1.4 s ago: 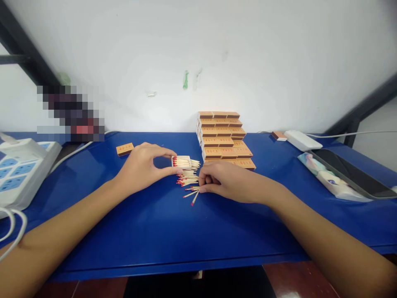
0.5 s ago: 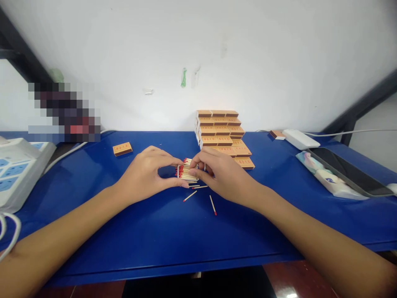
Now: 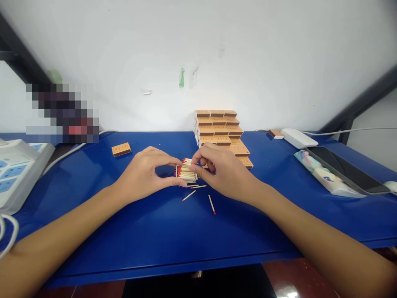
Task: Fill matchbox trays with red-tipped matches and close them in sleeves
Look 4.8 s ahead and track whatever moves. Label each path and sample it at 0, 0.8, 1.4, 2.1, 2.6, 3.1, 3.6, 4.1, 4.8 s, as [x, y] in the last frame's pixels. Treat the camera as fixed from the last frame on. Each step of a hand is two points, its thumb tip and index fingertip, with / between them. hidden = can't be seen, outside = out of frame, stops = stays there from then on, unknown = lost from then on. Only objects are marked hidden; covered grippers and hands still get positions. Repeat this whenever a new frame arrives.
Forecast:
white matchbox tray with matches: [185, 171] [180, 162] [182, 166] [180, 163] [183, 168] [184, 170] [183, 169] [182, 167] [186, 172]
red-tipped match: [198, 187] [198, 187] [198, 187] [186, 195] hidden hidden hidden hidden hidden
left hand: [188, 185]/[184, 167] [182, 172]/[175, 157] [185, 177]/[179, 162] [182, 172]/[176, 158] [185, 181]/[179, 164] [187, 184]/[181, 168] [186, 183]/[181, 168] [184, 178]/[179, 163] [189, 186]/[184, 169]
right hand: [192, 167]/[193, 167] [194, 186]/[198, 189] [194, 170]/[198, 173] [191, 197]/[194, 197] [192, 168]/[193, 170] [189, 171]/[193, 171] [194, 169]/[195, 170] [210, 198]/[212, 201] [195, 168]/[198, 171]

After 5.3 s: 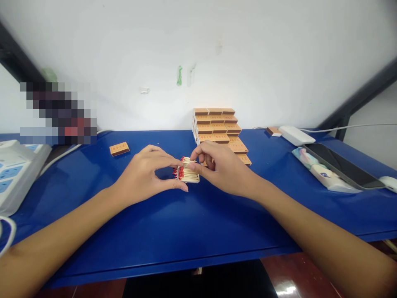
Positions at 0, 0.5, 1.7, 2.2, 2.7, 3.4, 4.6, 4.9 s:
white matchbox tray with matches: [187, 173] [182, 165] [183, 168] [185, 172] [185, 172] [183, 170] [188, 176] [188, 176]
left hand: [190, 188]/[186, 169] [185, 176]/[180, 162] [187, 182]/[181, 165] [187, 187]/[183, 167] [188, 186]/[184, 168] [188, 183]/[182, 165] [189, 192]/[187, 173] [189, 191]/[187, 171]
right hand: [190, 166]/[192, 163] [192, 163]/[192, 162] [191, 167]/[192, 168] [190, 167]/[190, 168] [189, 168]/[190, 169] [189, 172]/[191, 171] [180, 172]/[186, 173] [179, 172]/[186, 174]

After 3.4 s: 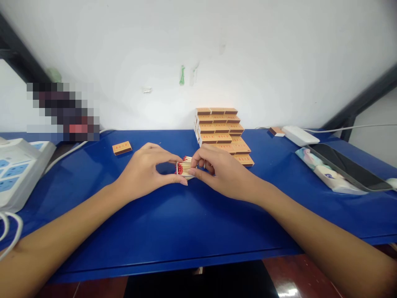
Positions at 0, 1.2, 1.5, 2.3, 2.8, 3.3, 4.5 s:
white matchbox tray with matches: [185, 169] [190, 176] [190, 175] [193, 163] [197, 157] [196, 160] [199, 160]
orange matchbox sleeve: [122, 149] [122, 149] [122, 149] [123, 148] [124, 148] [179, 161] [180, 164]
left hand: [190, 182]/[184, 165] [191, 191]/[189, 172] [191, 191]/[190, 170] [157, 140]/[155, 131] [137, 154]/[129, 154] [187, 171]/[186, 162] [185, 172]/[183, 164]
right hand: [191, 171]/[193, 171] [182, 171]/[189, 173] [182, 171]/[188, 173] [190, 154]/[192, 164] [194, 148]/[196, 157] [194, 150]/[193, 161] [187, 158]/[191, 162]

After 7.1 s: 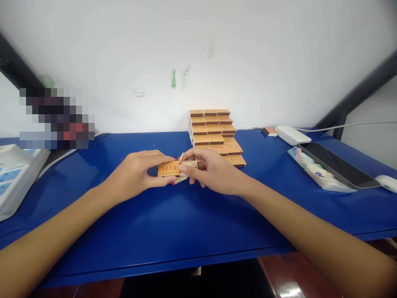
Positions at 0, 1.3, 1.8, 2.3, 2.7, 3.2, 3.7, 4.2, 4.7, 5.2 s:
left hand: [175, 178]/[177, 164] [179, 181]/[178, 166] [176, 175]/[175, 163] [174, 171]/[173, 159] [176, 175]/[175, 162] [178, 176]/[177, 163] [180, 177]/[177, 167] [182, 178]/[179, 166] [183, 180]/[180, 168] [184, 182]/[180, 169]
right hand: [179, 168]/[180, 165] [184, 155]/[186, 159] [189, 147]/[191, 151] [187, 153]/[194, 154] [183, 155]/[186, 156] [183, 158]/[185, 161] [181, 160]/[185, 163] [183, 161]/[185, 160] [183, 160]/[182, 160] [185, 160]/[180, 155]

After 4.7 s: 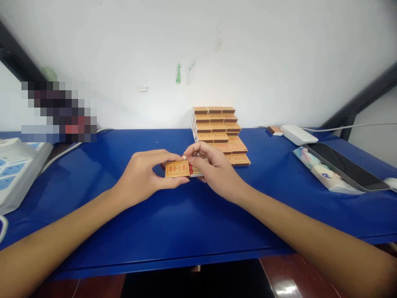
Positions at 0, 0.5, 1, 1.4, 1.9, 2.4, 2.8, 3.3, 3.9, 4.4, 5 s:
white matchbox tray with matches: [196, 167] [197, 166] [194, 161] [191, 161] [186, 171] [175, 195] [175, 196] [180, 192] stops
orange matchbox sleeve: [177, 169] [178, 169] [173, 165] [170, 162] [159, 158] [151, 158] stops
red-tipped match: hidden hidden [187, 197] [187, 197] [187, 197] [187, 197] [203, 204] [195, 188] hidden hidden hidden
left hand: [187, 178]/[184, 165] [188, 180]/[184, 167] [184, 172]/[180, 163] [180, 171]/[177, 161] [168, 167]/[166, 157] [160, 164]/[155, 157] [175, 193]/[161, 179] [175, 201]/[171, 191] [176, 199]/[172, 189] [178, 201]/[171, 190] [177, 193]/[172, 193]
right hand: [187, 158]/[186, 158] [189, 158]/[185, 152] [182, 159]/[185, 149] [182, 169]/[182, 156] [180, 181]/[176, 169] [181, 186]/[186, 181] [193, 199]/[211, 197] [187, 183]/[196, 188] [196, 195]/[199, 195] [191, 194]/[198, 195] [183, 188]/[191, 190]

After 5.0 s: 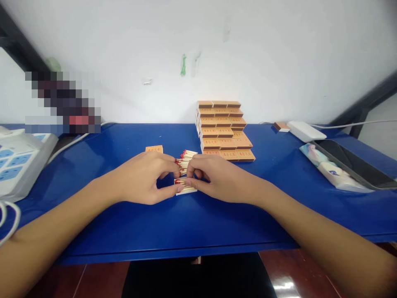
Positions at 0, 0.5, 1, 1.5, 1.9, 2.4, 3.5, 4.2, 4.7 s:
white matchbox tray with matches: [185, 186] [185, 186] [185, 187] [186, 186] [186, 187] [184, 185] [185, 153] [186, 162] [187, 155]
orange matchbox sleeve: [154, 150] [154, 150] [154, 150] [154, 150] [154, 150] [154, 151] [160, 156] [166, 160] [175, 155]
left hand: [180, 186]/[174, 186] [185, 186]/[177, 185] [184, 180]/[175, 186] [182, 180]/[175, 187] [182, 182]/[176, 187] [158, 159]/[165, 148] [165, 164]/[164, 155] [168, 168]/[174, 159] [181, 168]/[181, 153]
right hand: [186, 181]/[194, 183] [189, 181]/[196, 184] [190, 184]/[196, 186] [192, 174]/[193, 179] [191, 172]/[192, 178] [179, 204]/[193, 183] [189, 164]/[194, 156] [191, 174]/[192, 162] [182, 167]/[183, 157]

